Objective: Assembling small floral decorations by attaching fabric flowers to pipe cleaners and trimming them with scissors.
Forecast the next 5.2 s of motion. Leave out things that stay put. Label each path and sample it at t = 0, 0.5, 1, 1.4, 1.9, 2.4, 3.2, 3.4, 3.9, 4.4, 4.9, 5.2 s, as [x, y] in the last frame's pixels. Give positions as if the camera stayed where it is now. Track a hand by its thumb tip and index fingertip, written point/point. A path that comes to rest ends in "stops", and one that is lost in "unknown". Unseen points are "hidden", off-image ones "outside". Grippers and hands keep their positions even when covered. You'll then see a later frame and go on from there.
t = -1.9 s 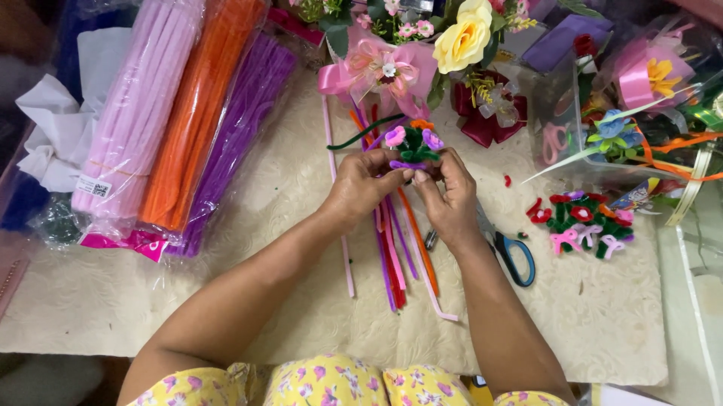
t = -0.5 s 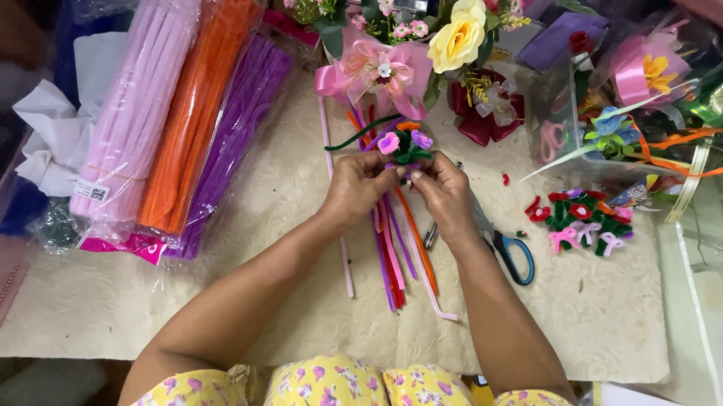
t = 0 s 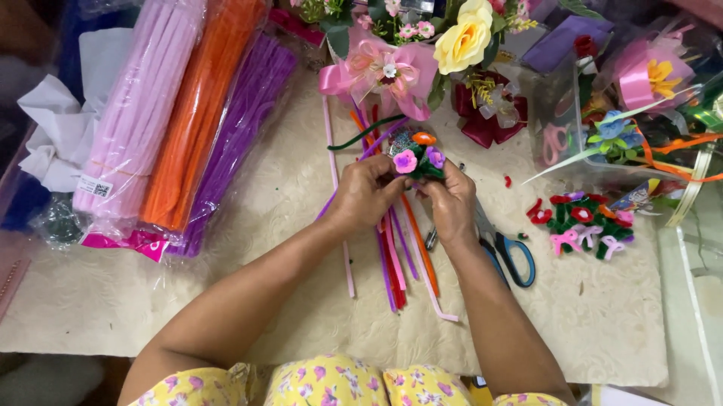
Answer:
small pipe-cleaner bouquet with purple bow: [421, 161] [402, 142] [421, 144] [415, 144] [404, 148] [411, 144] [401, 148] [397, 141] [399, 137] [395, 137] [387, 140] [393, 143]
left hand: [407, 179]/[408, 174] [401, 165]/[402, 157] [405, 163]/[411, 154] [401, 168]/[405, 163] [394, 170]/[397, 168] [416, 167]/[408, 155] [415, 167]/[412, 171] [398, 157]/[398, 163] [396, 147]/[397, 166] [392, 155]/[392, 163] [399, 158]/[396, 157] [408, 165]/[402, 164]
right hand: [417, 180]/[415, 180] [409, 170]/[405, 162] [426, 162]/[419, 167] [421, 165]/[414, 171] [415, 167]/[411, 175] [421, 167]/[411, 172] [425, 167]/[422, 174] [439, 155]/[417, 162] [418, 166]/[406, 165] [413, 169]/[406, 167] [464, 166]/[461, 152] [504, 256]/[513, 248]

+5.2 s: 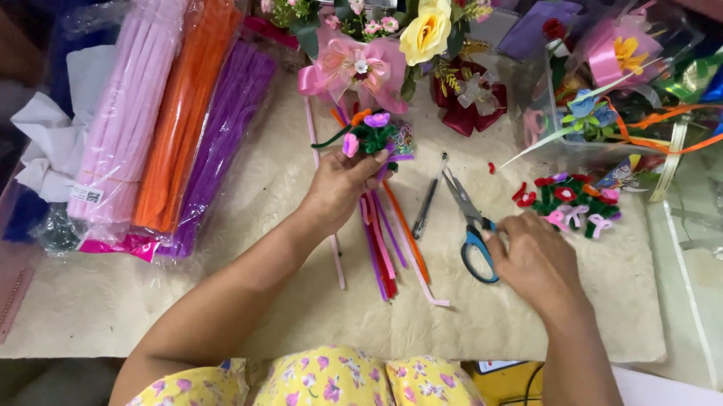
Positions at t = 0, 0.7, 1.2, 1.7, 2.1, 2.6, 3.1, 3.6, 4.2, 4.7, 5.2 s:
small pipe-cleaner bouquet with purple bow: [371, 136] [380, 158] [384, 163] [390, 176] [392, 180] [394, 183] [392, 180] [371, 151] [370, 154] [370, 159] [372, 165]
scissors with blue and black handles: [478, 223] [499, 224] [434, 236] [425, 223] [425, 229] [424, 231] [421, 229] [420, 231] [413, 223] [415, 217] [415, 216]
left hand: [387, 156]/[382, 156] [400, 180]/[395, 165] [405, 184]/[406, 173] [409, 196]/[408, 189] [407, 205]/[405, 185] [411, 209]/[407, 195] [407, 200]/[408, 185] [395, 173]/[389, 158] [399, 175]/[382, 167] [400, 183]/[385, 166] [401, 187]/[387, 172]
right hand: [490, 240]/[499, 232] [506, 259]/[517, 244] [438, 260]/[420, 255] [429, 253]/[403, 248] [426, 254]/[399, 254] [429, 253]/[402, 264] [425, 252]/[399, 265] [428, 259]/[389, 250] [387, 254]/[424, 230] [391, 249]/[426, 232] [399, 247]/[426, 231]

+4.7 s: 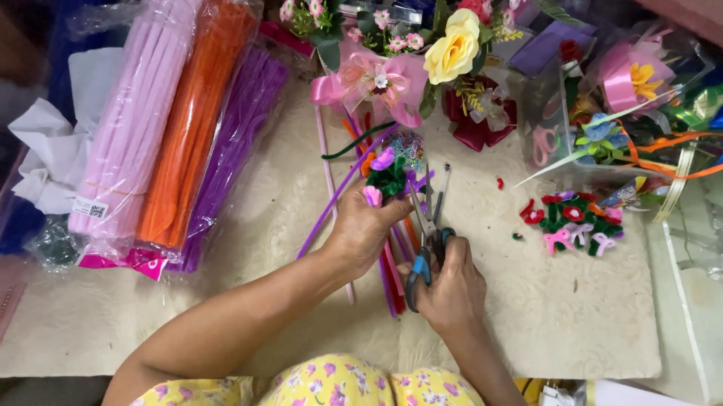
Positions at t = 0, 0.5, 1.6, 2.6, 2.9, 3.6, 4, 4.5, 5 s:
small pipe-cleaner bouquet with purple bow: [390, 178] [389, 182] [390, 183] [401, 201] [402, 205] [397, 192] [400, 189] [406, 187] [421, 181]
scissors with blue and black handles: [429, 235] [429, 233] [459, 243] [436, 241] [439, 244] [473, 241] [498, 231] stops
left hand: [421, 204]/[405, 186] [418, 207]/[405, 190] [418, 202]/[406, 196] [432, 220]/[414, 216] [433, 220]/[422, 211] [433, 207]/[415, 203] [421, 214]/[418, 200] [417, 211]/[410, 198] [422, 214]/[418, 206]
right hand: [404, 267]/[439, 250] [412, 264]/[439, 249] [435, 262]/[436, 261] [423, 277]/[423, 249] [422, 266]/[412, 288] [455, 259]/[458, 266] [486, 254]/[521, 259] [469, 225]/[477, 207] [439, 207]/[438, 200]

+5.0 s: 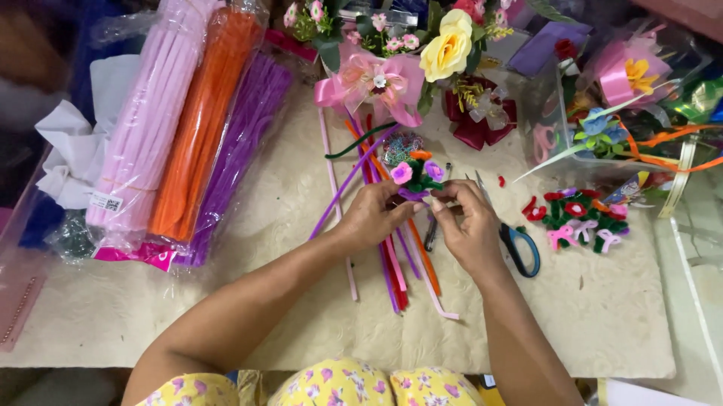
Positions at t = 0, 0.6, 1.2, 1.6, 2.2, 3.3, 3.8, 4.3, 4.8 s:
small pipe-cleaner bouquet with purple bow: [418, 177] [423, 183] [417, 192] [417, 192] [413, 199] [409, 179] [425, 181] [425, 187] [428, 187]
left hand: [420, 209]/[416, 202] [420, 199]/[424, 199] [409, 217]/[409, 207] [407, 217]/[400, 211] [411, 222]/[411, 206] [412, 208]/[418, 191] [417, 198]/[425, 187] [419, 207]/[426, 198] [413, 200]/[410, 215]
right hand: [436, 202]/[436, 196] [425, 205]/[426, 202] [428, 212]/[427, 211] [423, 219]/[426, 214] [429, 221]/[424, 216] [428, 214]/[424, 206] [433, 203]/[431, 203] [428, 204]/[426, 206] [431, 206]/[430, 210]

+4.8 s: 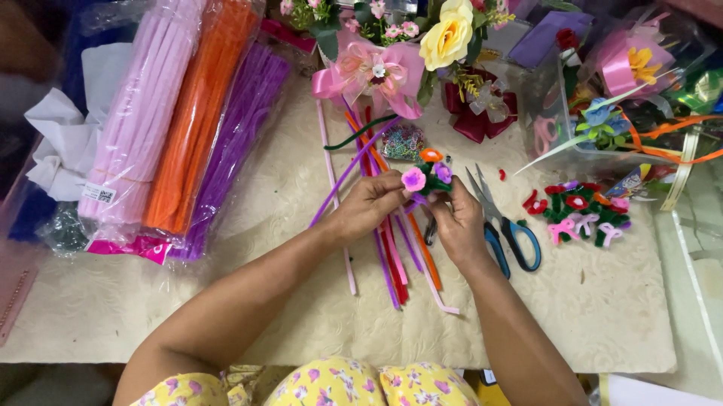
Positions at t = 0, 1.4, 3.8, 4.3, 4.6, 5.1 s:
left hand: [412, 190]/[409, 206] [410, 208]/[416, 188] unknown
right hand: [431, 197]/[429, 201] [418, 196]/[418, 192] [433, 201]/[429, 197] [441, 194]/[443, 198] [427, 196]/[433, 198] [422, 193]/[422, 193]

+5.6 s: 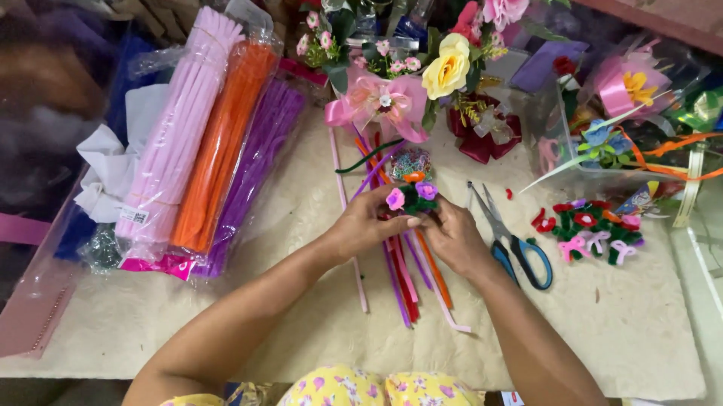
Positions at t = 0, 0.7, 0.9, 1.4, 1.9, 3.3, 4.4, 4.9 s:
small pipe-cleaner bouquet with purple bow: [412, 196] [417, 219] [420, 219] [419, 228] [416, 228] [419, 202] [600, 273] [601, 273]
left hand: [425, 222]/[422, 185] [410, 217]/[416, 211] [401, 200]/[414, 207] [410, 230]/[419, 224] [408, 223]/[416, 225] [410, 220]/[421, 194] [408, 225]/[416, 216] [406, 225]/[415, 216]
right hand: [418, 217]/[420, 219] [429, 211]/[423, 208] [437, 207]/[432, 210] [431, 211]/[425, 218] [440, 203]/[423, 195] [429, 208]/[429, 204] [612, 268]/[611, 265] [609, 266]/[611, 270]

